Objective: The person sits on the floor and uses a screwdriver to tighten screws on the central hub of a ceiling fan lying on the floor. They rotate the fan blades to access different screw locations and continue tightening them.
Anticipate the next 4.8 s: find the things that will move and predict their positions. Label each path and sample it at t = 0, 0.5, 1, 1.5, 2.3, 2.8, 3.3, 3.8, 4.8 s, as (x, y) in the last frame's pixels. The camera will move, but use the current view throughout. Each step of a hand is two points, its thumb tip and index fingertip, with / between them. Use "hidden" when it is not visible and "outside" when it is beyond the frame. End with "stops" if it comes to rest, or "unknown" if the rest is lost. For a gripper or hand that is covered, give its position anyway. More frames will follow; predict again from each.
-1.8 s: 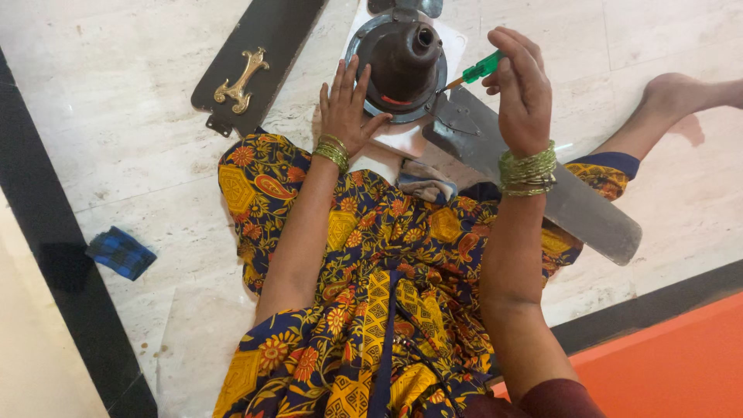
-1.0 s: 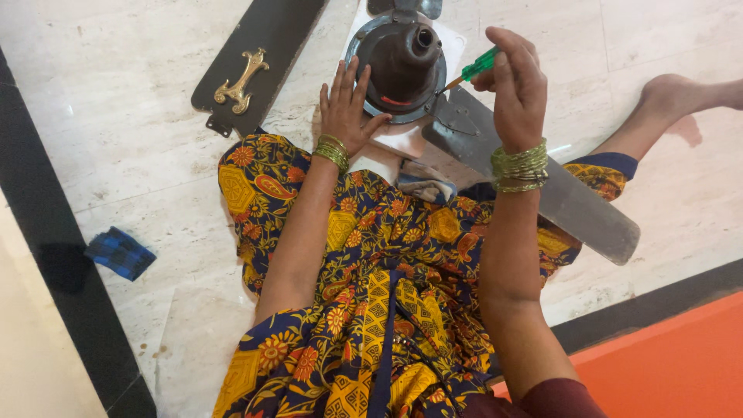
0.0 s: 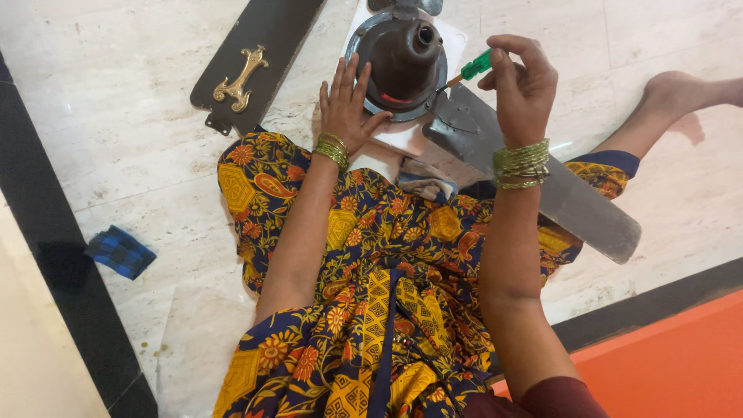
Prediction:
right hand: (495, 49)/(489, 41) (484, 47)/(488, 35) (493, 48)/(485, 39) (485, 44)/(487, 34) (488, 45)/(488, 38) (481, 47)/(484, 43) (490, 49)/(482, 37) (483, 42)/(489, 26) (494, 39)/(505, 32)

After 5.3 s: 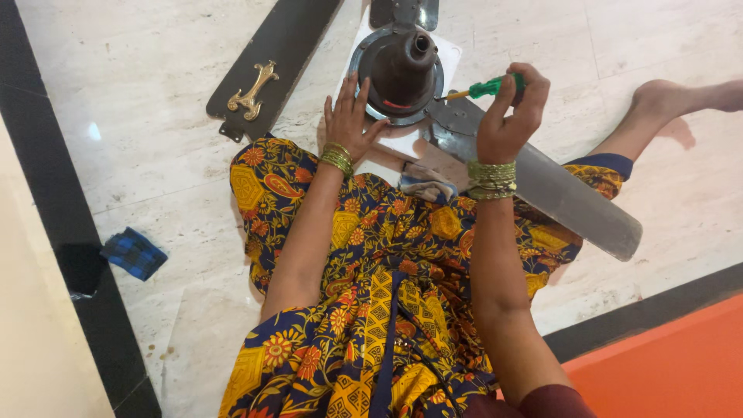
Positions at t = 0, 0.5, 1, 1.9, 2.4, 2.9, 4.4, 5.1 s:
green-handled screwdriver: (478, 89) (454, 207) (450, 204) (460, 181) (501, 127) (489, 92) (443, 188) (458, 200)
ceiling fan hub with attached blades: (396, 74) (396, 74) (396, 74) (400, 71) (402, 72) (401, 77) (424, 78) (424, 78)
dark fan blade with gold ornament: (282, 50) (282, 50) (282, 50) (282, 50) (282, 50) (282, 50) (298, 84) (254, 115)
left hand: (388, 121)/(365, 77) (320, 95)/(307, 87) (286, 94)/(294, 94) (335, 84)/(337, 86) (332, 86)/(338, 82) (333, 94)/(333, 95) (244, 128)/(223, 129) (166, 176)/(170, 181)
right hand: (513, 76)/(512, 68) (483, 166)/(470, 165) (479, 160)/(465, 164) (492, 137)/(489, 147) (514, 74)/(514, 85) (492, 15)/(495, 27) (447, 199)/(447, 186) (371, 161)/(364, 145)

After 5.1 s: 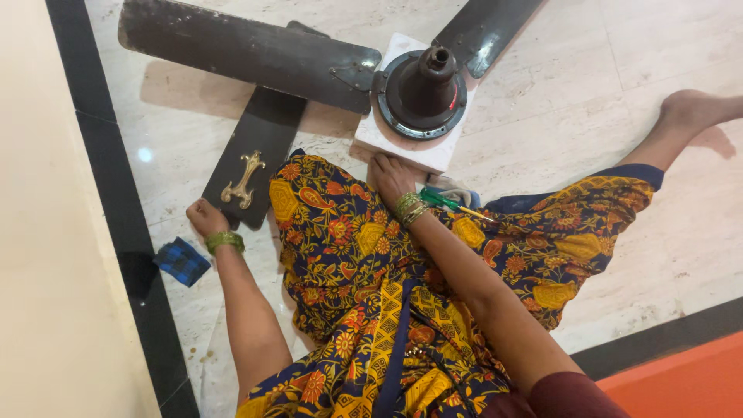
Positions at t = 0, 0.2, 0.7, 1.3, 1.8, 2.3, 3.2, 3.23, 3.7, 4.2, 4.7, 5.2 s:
ceiling fan hub with attached blades: (421, 94) (421, 94) (421, 94) (421, 94) (421, 94) (421, 94) (412, 84) (412, 84) (407, 89) stops
dark fan blade with gold ornament: (265, 131) (258, 160) (248, 213) (323, 164) (523, 187) (519, 189) (456, 146) (455, 145) (480, 174) (527, 205) (590, 197) (535, 231)
left hand: (195, 192)/(199, 197) (198, 236)/(206, 239) (194, 314)/(203, 312) (224, 274)/(238, 268) (341, 215)/(352, 217) (346, 141)/(352, 150) (305, 112)/(307, 119) (306, 113)/(307, 121) (318, 139)/(316, 143) (402, 220)/(401, 180) (419, 199)/(425, 186) (421, 166)/(430, 175)
right hand: (379, 173)/(373, 158) (382, 176)/(374, 159) (386, 180)/(382, 170) (395, 177)/(395, 171) (476, 228)/(442, 214) (486, 214)/(477, 228) (436, 170)/(429, 182) (435, 170)/(429, 182) (465, 192)/(461, 199) (504, 215)/(499, 222) (555, 240)/(529, 224) (507, 229)/(491, 236)

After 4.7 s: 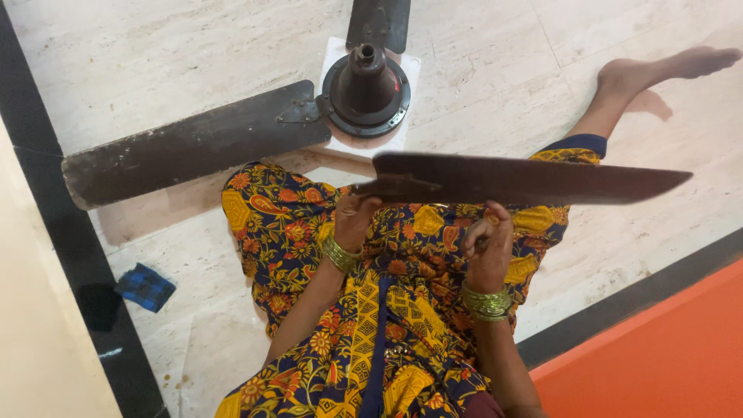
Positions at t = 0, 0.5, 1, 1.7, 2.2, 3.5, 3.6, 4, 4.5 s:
dark fan blade with gold ornament: (522, 181) (491, 218) (485, 202) (469, 192) (469, 192) (486, 205) (485, 205) (488, 207) (468, 202)
left hand: (382, 198)/(387, 185) (385, 167)/(395, 175) (398, 182)/(406, 177) (371, 185)/(389, 186) (358, 177)/(393, 174) (401, 169)/(407, 161) (402, 166)/(408, 160) (408, 173)/(413, 170) (416, 188)/(411, 195)
right hand: (509, 225)/(486, 212) (470, 219)/(457, 227) (469, 201)/(452, 204) (399, 195)/(388, 182) (380, 205)/(379, 198) (407, 113)/(409, 112) (407, 114)/(408, 113) (410, 121)/(410, 118) (420, 133)/(421, 126)

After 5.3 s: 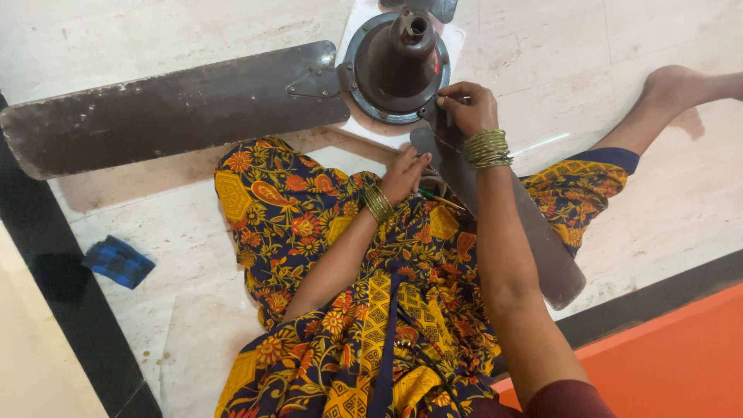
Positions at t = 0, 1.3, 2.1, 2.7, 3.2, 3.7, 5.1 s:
dark fan blade with gold ornament: (515, 212) (514, 213) (509, 210) (515, 212) (526, 193) (519, 212) (497, 196)
left hand: (428, 157)/(428, 160) (425, 155)/(427, 143) (425, 155)/(428, 149) (428, 154)/(430, 149) (436, 156)/(430, 159) (426, 153)/(428, 144) (423, 150)/(429, 143)
right hand: (442, 103)/(444, 95) (438, 98)/(441, 95) (431, 94)/(442, 100) (433, 97)/(436, 96) (432, 101)/(437, 95) (432, 100)/(437, 93) (412, 182)/(410, 173)

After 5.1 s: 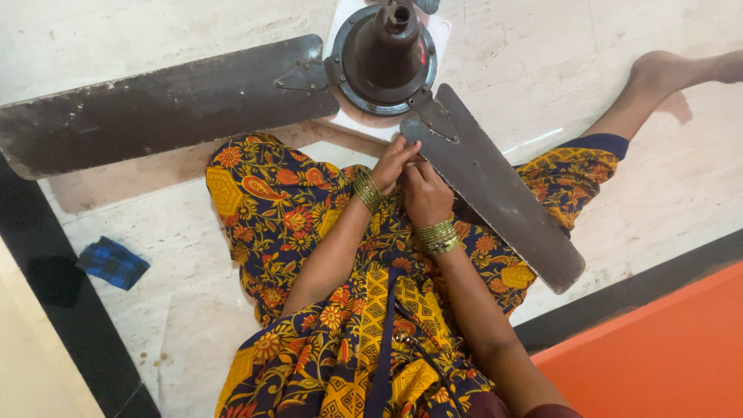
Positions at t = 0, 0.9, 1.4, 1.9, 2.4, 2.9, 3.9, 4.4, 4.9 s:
left hand: (418, 143)/(424, 136) (420, 138)/(424, 134) (420, 141)/(422, 133) (418, 137)/(422, 131) (419, 139)/(419, 131) (420, 137)/(416, 122) (409, 129)/(418, 120) (410, 126)/(413, 120) (411, 120)/(414, 113)
right hand: (408, 174)/(406, 165) (430, 159)/(428, 151) (420, 99)/(420, 97) (411, 98)/(416, 98) (416, 102)/(416, 97) (409, 95)/(419, 93) (407, 91)/(415, 88) (414, 81)/(418, 79) (408, 87)/(418, 78)

